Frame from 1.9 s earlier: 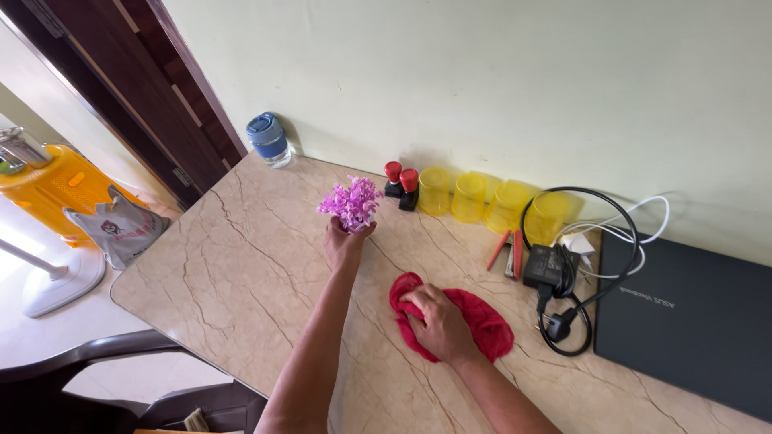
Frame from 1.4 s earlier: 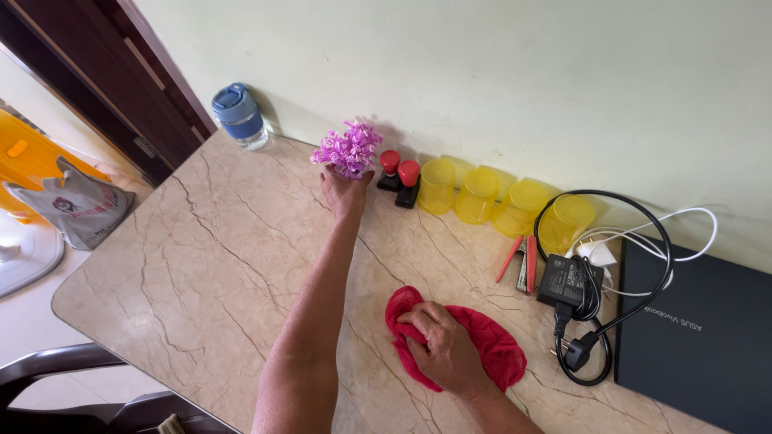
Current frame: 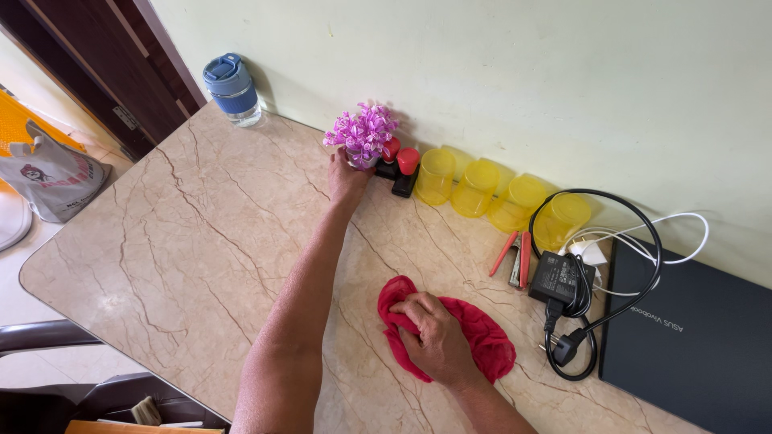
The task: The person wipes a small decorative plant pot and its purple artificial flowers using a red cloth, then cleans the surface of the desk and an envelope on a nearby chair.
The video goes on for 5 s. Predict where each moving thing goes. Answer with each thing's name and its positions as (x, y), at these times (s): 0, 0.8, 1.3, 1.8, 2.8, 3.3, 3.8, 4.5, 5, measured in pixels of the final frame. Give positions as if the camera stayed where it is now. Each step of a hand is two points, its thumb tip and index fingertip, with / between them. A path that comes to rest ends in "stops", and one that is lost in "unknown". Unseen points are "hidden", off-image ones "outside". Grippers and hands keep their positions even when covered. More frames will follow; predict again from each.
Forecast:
small white pot with purple artificial flowers: (362, 139) (362, 147) (362, 147) (362, 147) (368, 144) (368, 143) (367, 145) (369, 147) (360, 158)
red cloth: (450, 332) (443, 327) (436, 326) (435, 272) (434, 257) (434, 256) (432, 255) (433, 256) (430, 263)
left hand: (374, 170)/(352, 148) (368, 211)/(354, 182) (382, 260)/(371, 228) (379, 208)/(370, 185) (375, 176)/(348, 161) (378, 176)/(351, 151) (387, 188)/(346, 155) (384, 198)/(345, 162) (370, 216)/(355, 184)
right hand: (403, 330)/(394, 309) (400, 306)/(394, 284) (369, 320)/(385, 281) (380, 259)/(390, 230) (381, 239)/(395, 210) (380, 237)/(395, 208) (381, 237)/(395, 208) (382, 238)/(395, 210) (376, 246)/(380, 223)

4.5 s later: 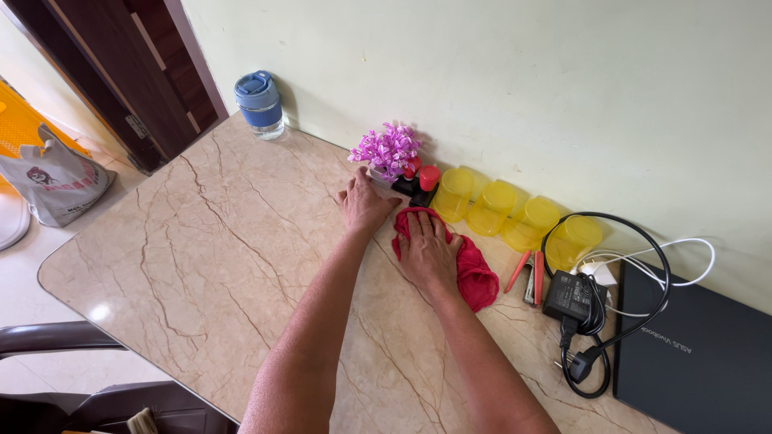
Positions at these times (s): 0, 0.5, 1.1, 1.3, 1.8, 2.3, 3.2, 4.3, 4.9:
small white pot with purple artificial flowers: (386, 156) (386, 185) stops
red cloth: (449, 258) (446, 265) (436, 308) (432, 320) (430, 350) (406, 391) outside outside outside
left hand: (401, 203)/(364, 168) (387, 219)/(373, 189) (378, 288)/(384, 259) (371, 303)/(377, 272) (364, 337)/(363, 306) (332, 404)/(332, 362) outside outside outside
right hand: (400, 239)/(412, 213) (394, 247)/(398, 226) (382, 297)/(387, 271) (376, 311)/(381, 284) (369, 344)/(371, 310) (346, 401)/(344, 359) outside outside outside

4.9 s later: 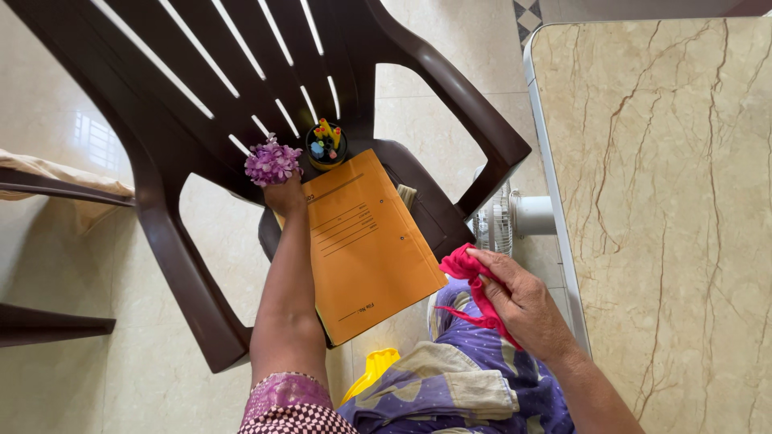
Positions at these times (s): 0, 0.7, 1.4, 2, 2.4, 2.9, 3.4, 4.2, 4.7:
small white pot with purple artificial flowers: (274, 165) (661, 347) outside outside outside outside outside outside outside
red cloth: (475, 285) (690, 418) outside outside outside outside outside outside outside
left hand: (296, 168)/(274, 173) (597, 313)/(594, 259) outside outside outside outside outside outside outside
right hand: (482, 281)/(471, 250) (715, 418)/(720, 377) outside outside outside outside outside outside outside

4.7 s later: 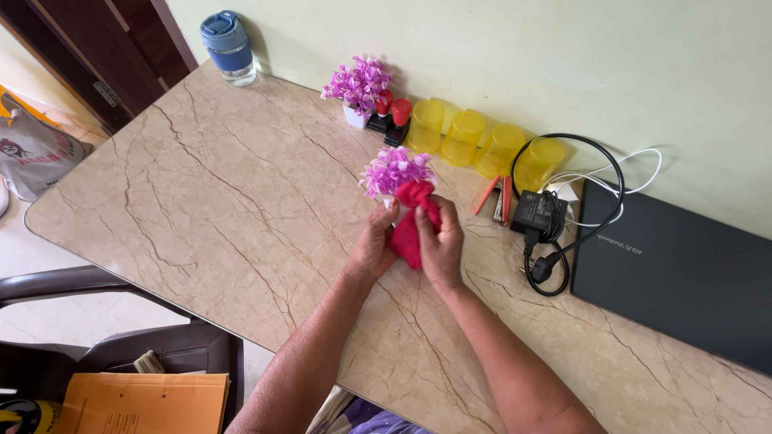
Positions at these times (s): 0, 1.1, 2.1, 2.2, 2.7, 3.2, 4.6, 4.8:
right hand: (418, 210)/(421, 199) (403, 219)/(410, 204) (423, 210)/(430, 191) (419, 213)/(427, 190) (419, 214)/(425, 190) (401, 225)/(407, 201) (431, 204)/(422, 196) (420, 213)/(423, 192)

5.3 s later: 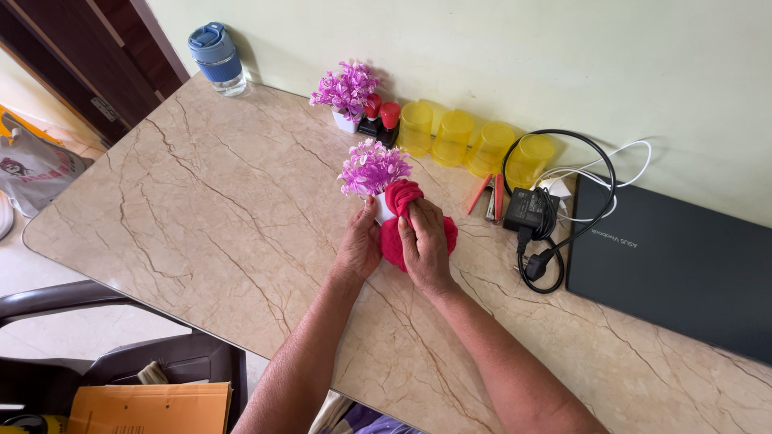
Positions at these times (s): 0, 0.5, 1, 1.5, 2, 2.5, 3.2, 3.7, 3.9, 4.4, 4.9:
small white pot with purple artificial flowers: (376, 177) (384, 184) (382, 186) (386, 185) (395, 168) (404, 164) (408, 160) (400, 163) (404, 166) stops
red cloth: (403, 225) (404, 230) (405, 233) (408, 233) (413, 225) (413, 213) (419, 210) (411, 210) (417, 211) stops
left hand: (369, 199)/(388, 196) (372, 204)/(391, 199) (380, 210)/(394, 196) (378, 207)/(395, 197) (378, 184)/(398, 179) (384, 179)/(401, 171) (394, 179)/(408, 174) (396, 179)/(412, 175) (399, 183)/(411, 177) stops
right hand: (403, 217)/(405, 198) (408, 212)/(413, 195) (410, 210)/(407, 208) (419, 207)/(409, 199) (418, 212)/(417, 189) (398, 209)/(405, 185) (426, 188)/(429, 173) (409, 195)/(411, 179) (421, 190)/(425, 176) (432, 187)/(430, 177) (427, 189)/(430, 176)

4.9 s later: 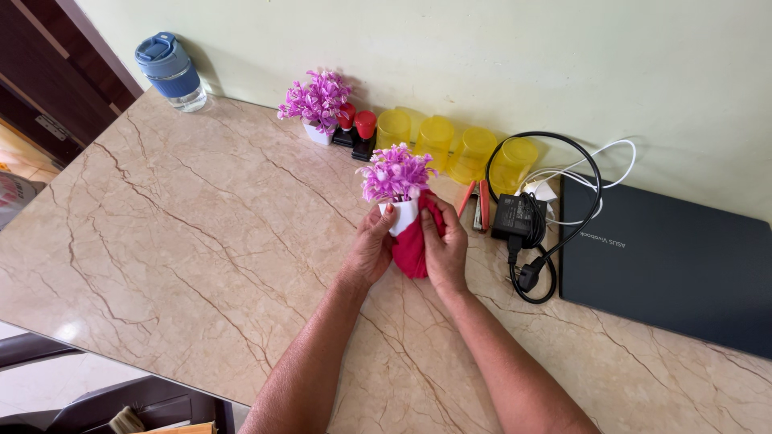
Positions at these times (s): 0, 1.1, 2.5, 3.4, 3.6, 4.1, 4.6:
small white pot with purple artificial flowers: (397, 186) (398, 183) (376, 190) (385, 184) (390, 186) stops
right hand: (422, 213)/(423, 198) (427, 209)/(427, 197) (404, 225)/(407, 203) (398, 224)/(399, 207) (412, 213)/(416, 203) (421, 209)/(420, 202) (415, 212)/(418, 205)

